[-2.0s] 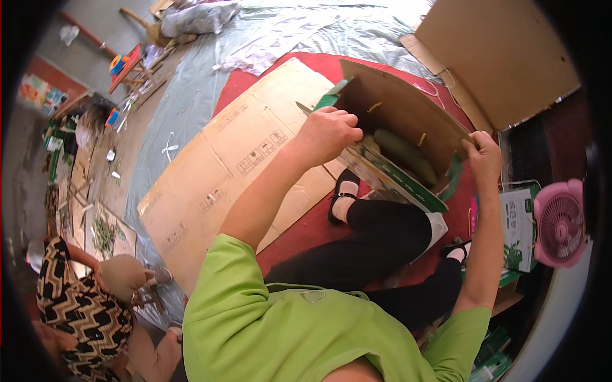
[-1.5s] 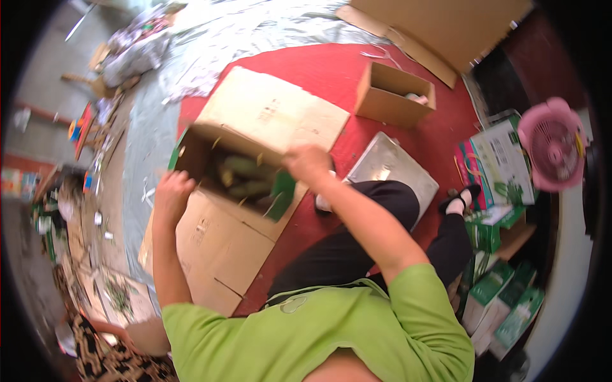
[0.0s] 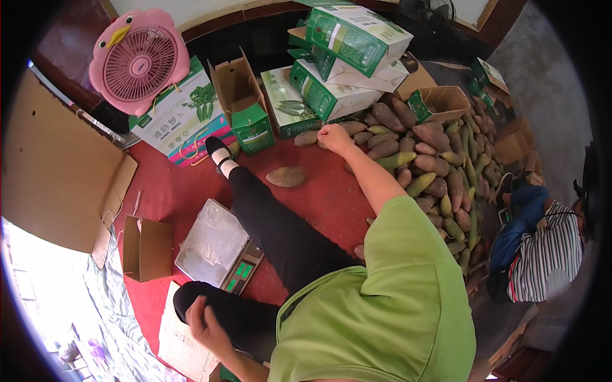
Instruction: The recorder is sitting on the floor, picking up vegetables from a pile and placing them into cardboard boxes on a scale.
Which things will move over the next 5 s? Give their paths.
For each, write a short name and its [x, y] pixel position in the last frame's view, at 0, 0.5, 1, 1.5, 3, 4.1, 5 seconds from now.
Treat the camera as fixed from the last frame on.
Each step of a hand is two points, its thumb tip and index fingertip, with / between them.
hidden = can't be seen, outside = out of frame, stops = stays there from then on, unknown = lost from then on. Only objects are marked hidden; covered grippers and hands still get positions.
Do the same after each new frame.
green and white cardboard gift box: [358, 36] [358, 36] [354, 31] [354, 39] [173, 263] [184, 244] [184, 246]
left hand: [207, 308]/[200, 298] [237, 273]/[237, 267] [237, 285]/[237, 281] [243, 283]/[243, 279] [226, 288]/[219, 282] [188, 295]/[167, 281] [190, 296]/[184, 291]
right hand: [321, 136]/[321, 136] [320, 86]/[323, 75] [307, 46]/[315, 36] [315, 52]/[329, 43] [207, 186]/[211, 192] [326, 173]/[327, 170] [296, 183]/[282, 164]

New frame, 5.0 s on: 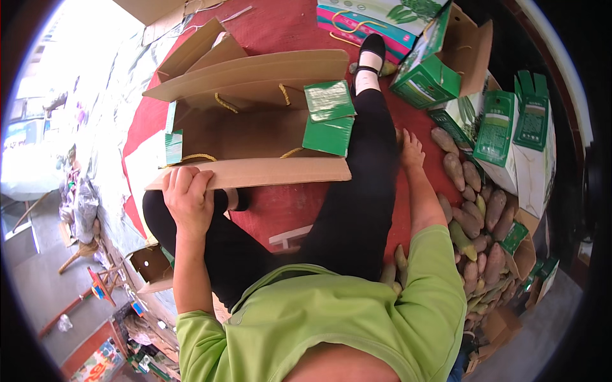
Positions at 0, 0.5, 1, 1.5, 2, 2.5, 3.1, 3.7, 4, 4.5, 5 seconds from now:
green and white cardboard gift box: [256, 124] [251, 128] [251, 125] [244, 125] [243, 127] [250, 122] [260, 114] [257, 115] [254, 118] [252, 117] [249, 118]
plump brown radish: [399, 139] [413, 145] [429, 152] [244, 86] [279, 134] [294, 127] stops
long green radish: hidden hidden hidden hidden hidden hidden [420, 257] [422, 253] [419, 248] [423, 203] [292, 107]
left hand: [207, 180]/[206, 173] [208, 188]/[208, 177] [218, 178]/[216, 178] [216, 179]/[216, 180] [221, 179]/[219, 180] [215, 174]/[213, 172] [207, 163]/[203, 161] [211, 167]/[208, 163] [212, 171]/[210, 168] [216, 175]/[215, 170] [221, 176]/[221, 173]
right hand: [396, 155]/[405, 129] [398, 158]/[409, 142] [421, 163]/[440, 144] [283, 125]/[259, 36] [305, 146]/[281, 116] [290, 98]/[278, 67] [383, 240]/[385, 236] [411, 267]/[425, 267] [404, 262]/[413, 263] [415, 227]/[419, 219] [347, 145]/[351, 101]

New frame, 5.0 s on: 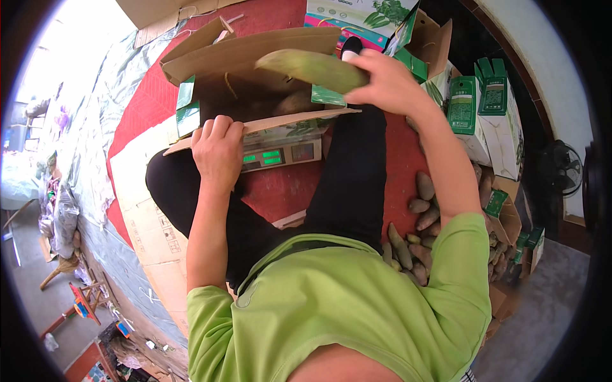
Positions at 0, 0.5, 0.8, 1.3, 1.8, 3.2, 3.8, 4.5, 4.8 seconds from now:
long green radish: [311, 69] hidden hidden hidden hidden hidden hidden hidden [263, 116]
short brown radish: [373, 246] [373, 246] [373, 246] [373, 246] [368, 243] [262, 93] hidden hidden [226, 122]
left hand: [240, 132]/[241, 128] [235, 133]/[239, 122] [235, 130]/[241, 114] [235, 145]/[242, 121] outside outside outside [231, 172]/[235, 146] [235, 135]/[236, 114]
right hand: [352, 98]/[352, 69] [323, 75]/[325, 56] [398, 155]/[401, 148] [363, 228]/[364, 226] [357, 244]/[357, 237] [266, 66]/[279, 42] [399, 171]/[403, 166] [362, 176]/[378, 183] [362, 179]/[371, 187]

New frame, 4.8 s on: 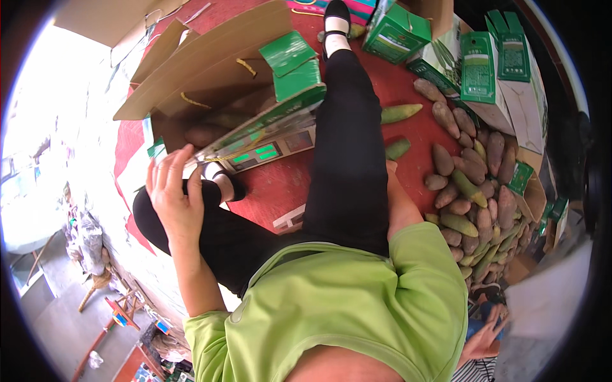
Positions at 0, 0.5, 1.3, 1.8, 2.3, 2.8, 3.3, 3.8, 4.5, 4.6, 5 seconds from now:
long pale green pointed radish: [399, 113] [399, 113] [399, 113] [399, 113] [399, 113] [392, 110] [408, 114] [344, 32] [229, 119] stops
long dark green radish: [395, 150] [399, 139] [234, 78] [247, 100] stops
left hand: [195, 167]/[188, 147] [199, 169]/[200, 157] [204, 161]/[201, 153] [200, 158]/[197, 150] [195, 163]/[189, 154] [197, 163]/[190, 155] [202, 160]/[197, 150] [204, 159]/[199, 150] [208, 162]/[204, 150] [203, 160]/[199, 147] [194, 159]/[188, 144]
right hand: [370, 156]/[382, 161] [400, 150]/[396, 147] [234, 86]/[237, 63] [385, 45]/[383, 36] [365, 118]/[376, 110] [360, 128]/[362, 118] [417, 129]/[413, 121] [442, 66]/[418, 30] [263, 59]/[253, 37] [305, 43]/[297, 29] [393, 147]/[392, 140]

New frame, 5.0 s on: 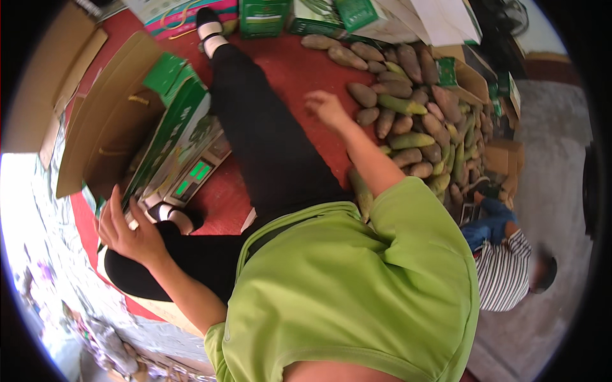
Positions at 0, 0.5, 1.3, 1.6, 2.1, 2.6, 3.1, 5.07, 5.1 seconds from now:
thick green radish: hidden [426, 160] [426, 160] [426, 160] [421, 158] [378, 99] [132, 22] [147, 131] [147, 131]
tapered green radish: [369, 164] [369, 164] [369, 164] [369, 164] [369, 164] [369, 164] [369, 164] [355, 146] [356, 140]
left hand: [129, 198]/[116, 187] [117, 204]/[102, 199] [113, 207]/[101, 201] [115, 206]/[102, 199] [123, 205]/[109, 196] [137, 201]/[124, 191] stops
right hand: [307, 104]/[303, 99] [323, 166]/[325, 165] [337, 159]/[335, 151] [390, 145]/[392, 134] [422, 159]/[426, 147] [374, 113]/[384, 94] [103, 58]/outside [368, 167]/[373, 152] [367, 163]/[372, 148]

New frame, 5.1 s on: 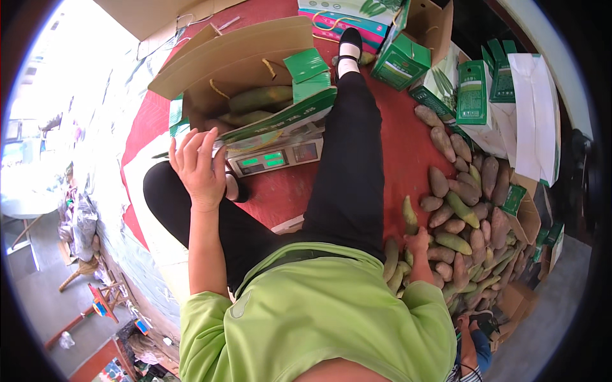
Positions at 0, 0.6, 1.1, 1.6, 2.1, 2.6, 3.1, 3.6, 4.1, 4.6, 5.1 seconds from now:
tapered green radish: [410, 217] [394, 17] [248, 98] [244, 114] stops
green radish with thin root: [390, 258] [390, 258] [390, 258] [390, 258] [390, 258] [392, 248] [406, 203] [265, 49] [200, 111] [206, 112] [206, 112]
left hand: [221, 148]/[215, 129] [218, 144]/[210, 127] [215, 144]/[203, 127] [216, 143]/[206, 127] [207, 135]/[200, 123] [210, 140]/[205, 126] [213, 144]/[207, 129] [213, 147]/[207, 133] [205, 148]/[198, 135] [200, 145]/[193, 133] [205, 143]/[197, 131]
right hand: [407, 240]/[418, 231] [372, 60]/[379, 22] [278, 73]/[275, 47] [411, 163]/[413, 155] [390, 239]/[392, 234] [382, 260]/[401, 248] [403, 210]/[416, 190] [318, 65]/[289, 17] [209, 101]/[197, 92] [366, 64]/[364, 51] [397, 169]/[397, 162]

